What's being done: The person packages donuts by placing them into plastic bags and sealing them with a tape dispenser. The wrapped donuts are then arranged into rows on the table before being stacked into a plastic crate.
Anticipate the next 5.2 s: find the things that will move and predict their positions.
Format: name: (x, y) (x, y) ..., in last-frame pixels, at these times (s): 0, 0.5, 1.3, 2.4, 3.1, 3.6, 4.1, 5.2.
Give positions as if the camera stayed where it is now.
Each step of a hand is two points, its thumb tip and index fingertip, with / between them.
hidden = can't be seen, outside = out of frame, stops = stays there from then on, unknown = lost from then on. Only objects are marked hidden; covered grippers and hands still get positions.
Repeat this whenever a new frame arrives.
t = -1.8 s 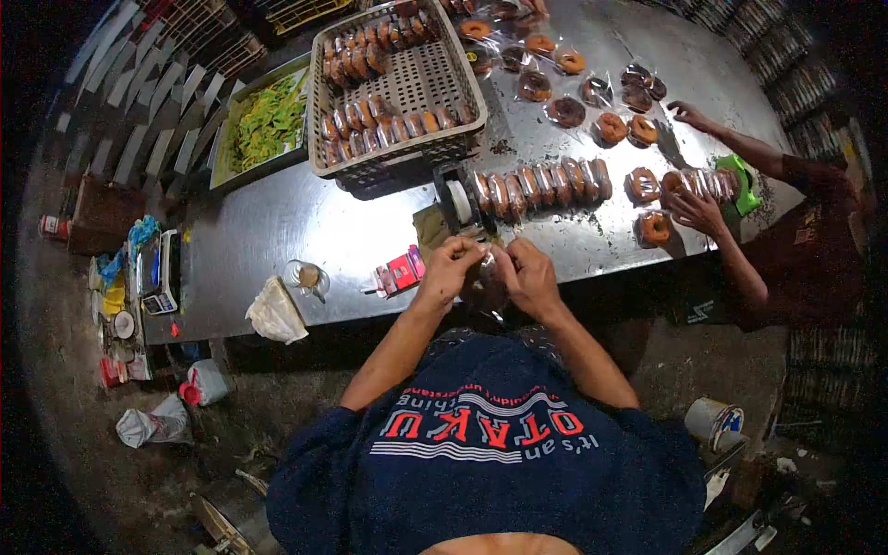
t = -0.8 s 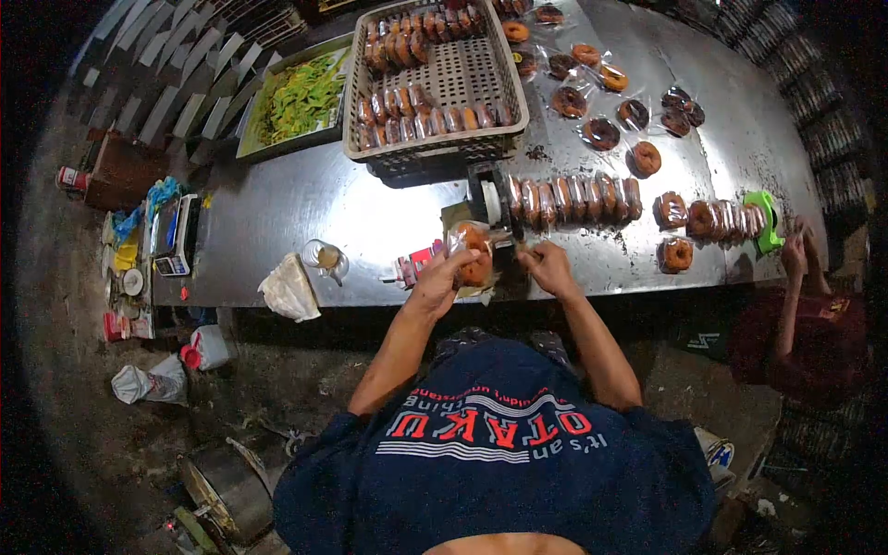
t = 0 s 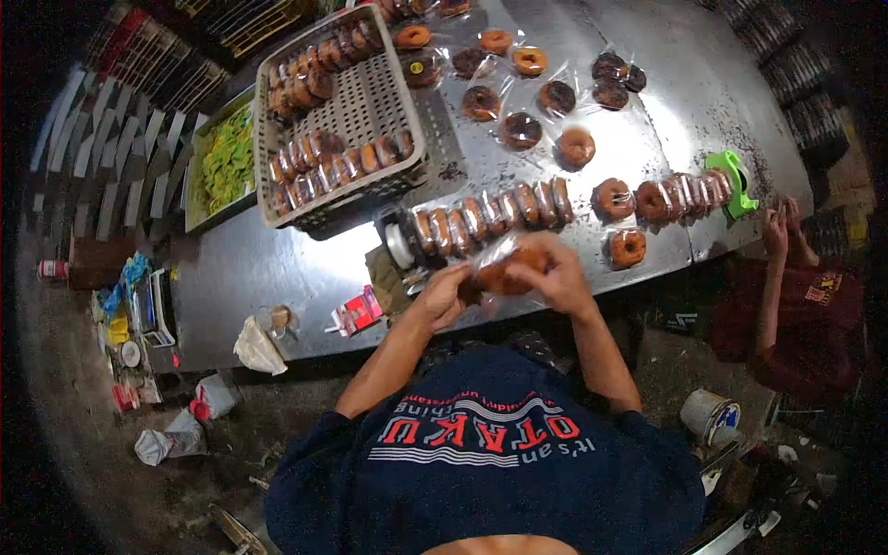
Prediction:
bagged chocolate-topped donut: (509, 269) (584, 187) (372, 87) hidden hidden hidden hidden hidden
bunch of wrapped donuts: (534, 207) (542, 200) (356, 111) (363, 123) stops
bunch of wrapped donuts: (454, 226) (454, 226) (454, 226) (453, 225) (436, 186) (271, 164) (267, 119) (407, 63)
left hand: (475, 259)/(493, 262) (542, 209)/(512, 196) (313, 121)/(306, 120) (457, 250)/(421, 219) (423, 188)/(398, 177) (282, 170)/(265, 163) (268, 115)/(257, 119) (637, 261)/(632, 224)
right hand: (511, 274)/(520, 245) (555, 205)/(585, 165) (346, 124)/(380, 70) (460, 245)/(481, 190) (453, 211)/(480, 148) (303, 179)/(320, 108) (285, 123)/(301, 81) (658, 257)/(665, 253)

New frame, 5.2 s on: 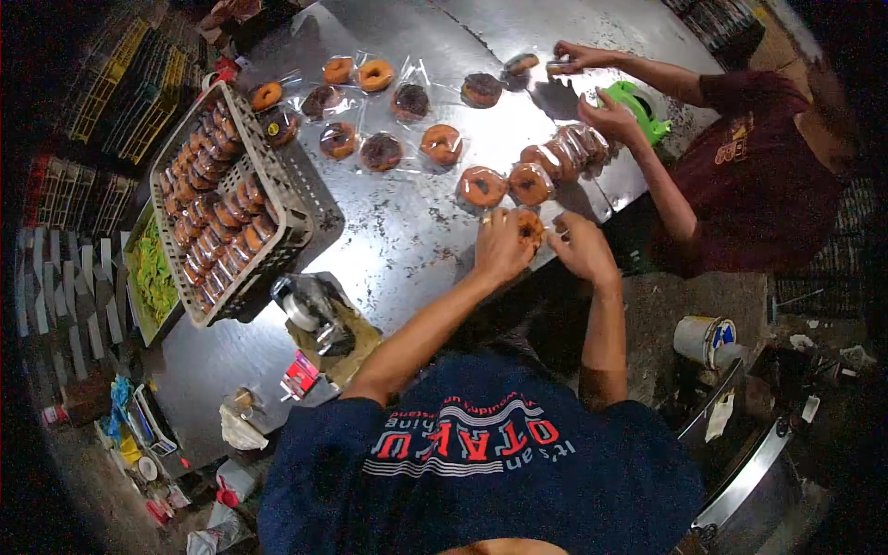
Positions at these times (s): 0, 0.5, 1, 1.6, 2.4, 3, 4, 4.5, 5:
wrapped golden donut: (524, 230) (531, 227) (515, 195) (457, 242) hidden hidden hidden hidden hidden
bunch of wrapped donuts: (542, 172) (549, 170) (540, 170) (479, 231) (186, 161) (227, 174) stops
wrapped brown donut: (481, 187) (481, 187) (481, 187) (481, 187) (481, 187) (373, 212) (327, 262) (325, 282) (320, 283)
bagged chocolate-topped donut: (382, 151) (382, 151) (382, 151) (382, 151) (382, 151) (382, 151) (382, 151) (391, 178) (392, 330)
left hand: (534, 243)/(515, 207) (529, 240)/(516, 208) (529, 217)/(515, 183) (471, 260)/(444, 213) (183, 181)/(154, 167) (175, 205)/(164, 199) (324, 278)/(298, 254) (337, 278)/(292, 256) (372, 318)/(366, 305)
right hand: (549, 235)/(560, 225) (569, 166)/(580, 159) (531, 182)/(544, 146) (479, 246)/(483, 206) (187, 178)/(181, 143) (274, 199)/(292, 174) (337, 220)/(358, 190) (379, 185)/(386, 179) (402, 313)/(399, 272)

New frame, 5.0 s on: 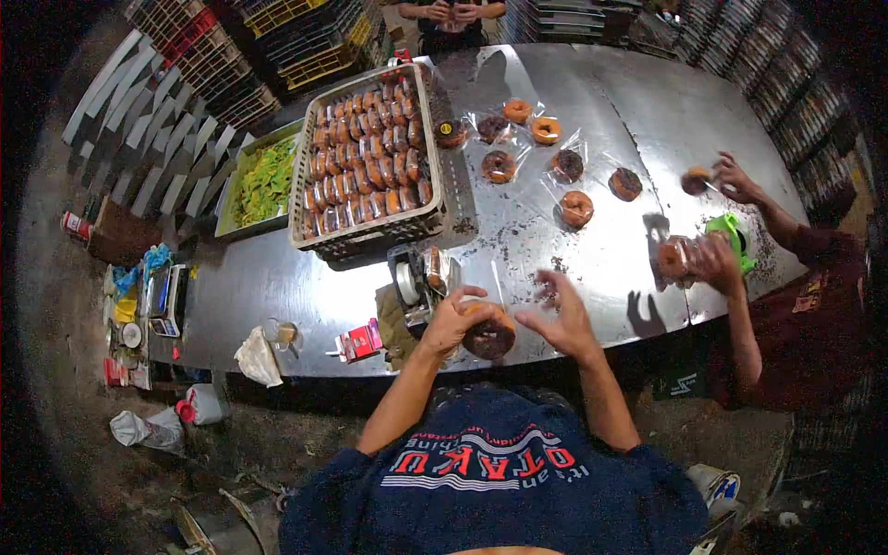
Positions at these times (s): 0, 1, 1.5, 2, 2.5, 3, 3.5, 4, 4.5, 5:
bagged chocolate-topped donut: (488, 334) (504, 326) (496, 347) (459, 363) (396, 357) (368, 341) (395, 355) (450, 269) stops
bagged brown donut: (574, 210) (574, 210) (574, 210) (574, 210) (574, 210) (574, 210) (574, 210) (574, 210) (567, 211) (445, 317)
left hand: (490, 309)/(486, 298) (505, 287)/(504, 271) (502, 325)/(500, 322) (451, 335)/(456, 338) (368, 348)/(383, 332) (355, 347)/(364, 322) (377, 339)/(399, 332) (395, 281)/(410, 280) (453, 276)/(451, 265) (451, 321)/(456, 298)
right hand: (525, 313)/(538, 278) (514, 305)/(509, 294) (514, 315)/(513, 302) (463, 335)/(474, 340) (385, 349)/(400, 338) (423, 338)/(439, 344) (382, 356)/(404, 327) (440, 288)/(454, 261) (560, 224)/(573, 213) (456, 301)/(459, 297)

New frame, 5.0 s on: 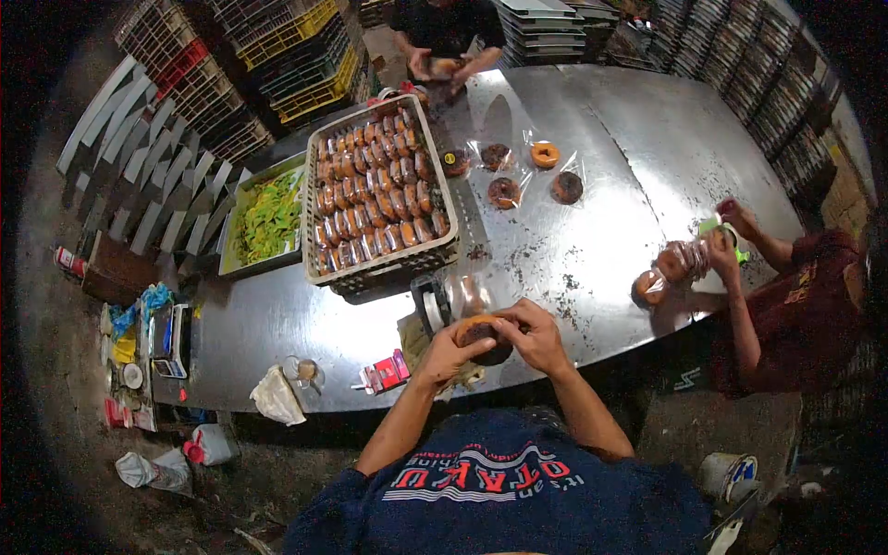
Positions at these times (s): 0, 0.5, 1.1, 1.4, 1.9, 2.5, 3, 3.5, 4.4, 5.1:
bagged brown donut: (484, 340) (424, 372) (414, 385) (419, 395) (410, 373) (396, 357) (432, 373) (487, 291) hidden (487, 292)
bagged chocolate-sprinkled donut: (504, 193) (504, 193) (504, 193) (504, 193) (504, 193) (504, 193) (504, 193) (504, 193) (468, 312) (419, 361)
left hand: (493, 343)/(492, 322) (411, 339)/(424, 335) (419, 370)/(420, 370) (412, 364)/(419, 363) (402, 366)/(395, 346) (395, 363)/(400, 344) (427, 364)/(443, 357) (418, 306)/(431, 307) (462, 298)/(464, 287) (382, 344)/(397, 334)
right hand: (497, 324)/(498, 320) (443, 351)/(456, 326) (432, 350)/(436, 357) (420, 365)/(427, 364) (404, 382)/(415, 359) (455, 360)/(468, 361) (431, 376)/(445, 346) (483, 285)/(499, 269) (477, 292)/(483, 271) (402, 355)/(409, 332)

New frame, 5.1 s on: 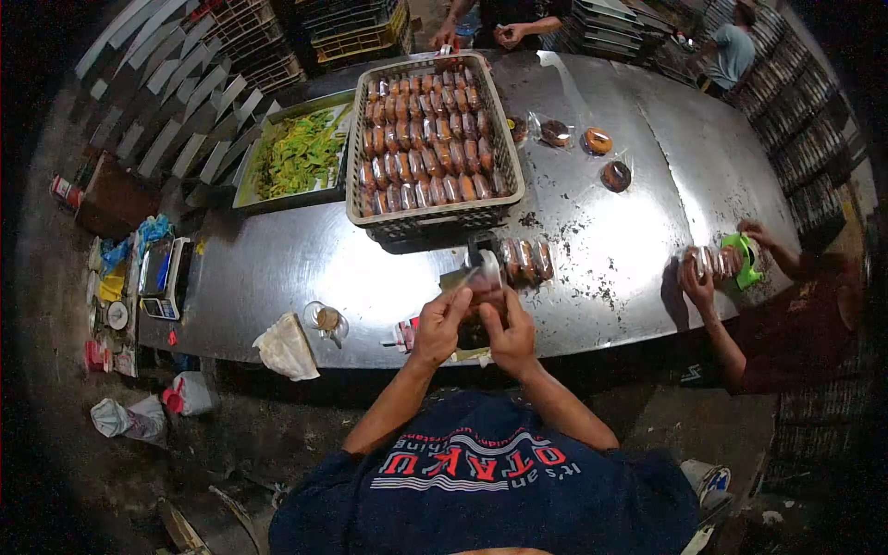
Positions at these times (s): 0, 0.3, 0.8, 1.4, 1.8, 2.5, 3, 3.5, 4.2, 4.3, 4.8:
bagged chocolate-sprinkled donut: (476, 319) (481, 330) (480, 350) (475, 325) (460, 316) (516, 309) (558, 256) stops
bagged golden donut: (595, 142) (595, 142) (595, 142) (595, 142) (595, 142) (595, 142) (595, 142) (595, 142) (585, 191) (561, 228) (513, 301)
left hand: (468, 292)/(479, 284) (483, 322)/(476, 306) (469, 317)/(475, 318) (465, 314)/(476, 305) (459, 312)/(464, 295) (492, 284)/(511, 285) (513, 249)/(519, 250) (498, 276)/(498, 273) (530, 262)/(521, 254) (535, 256)/(528, 250) (507, 282)/(513, 275)
right hand: (484, 307)/(492, 284) (485, 309)/(475, 306) (484, 314)/(491, 313) (484, 307)/(497, 299) (505, 322)/(520, 328) (525, 314)/(536, 284) (564, 194)/(578, 184) (558, 159)/(560, 145) (597, 194)/(584, 186) (585, 232)/(568, 221) (537, 277)/(537, 277)

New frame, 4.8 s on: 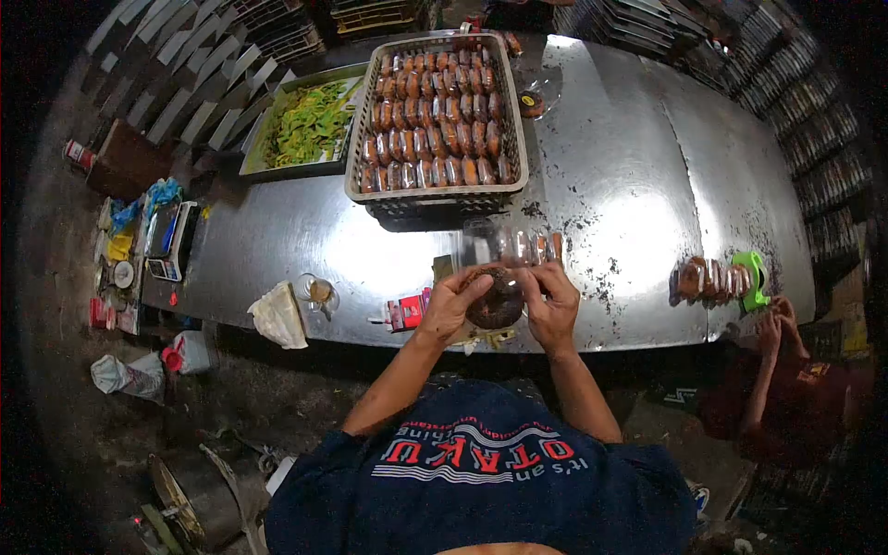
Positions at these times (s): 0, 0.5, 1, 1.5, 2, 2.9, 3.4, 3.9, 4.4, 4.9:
bagged golden donut: (493, 297) (471, 316) (461, 334) (467, 339) (466, 323) (489, 321) (572, 259) stops
left hand: (488, 278)/(498, 270) (470, 289)/(476, 275) (473, 316)/(471, 312) (467, 311)/(469, 314) (455, 308)/(472, 304) (501, 326)/(508, 309) (510, 248)/(517, 253) (557, 241)/(552, 255) (543, 221)/(547, 224) (464, 240)/(540, 244)
right hand: (522, 275)/(522, 275) (479, 304)/(486, 282) (488, 301)/(490, 282) (474, 313)/(486, 318) (477, 300)/(487, 296) (503, 315)/(520, 308) (572, 255)/(588, 242) (615, 233)/(622, 231) (587, 228)/(594, 212) (514, 266)/(524, 224)

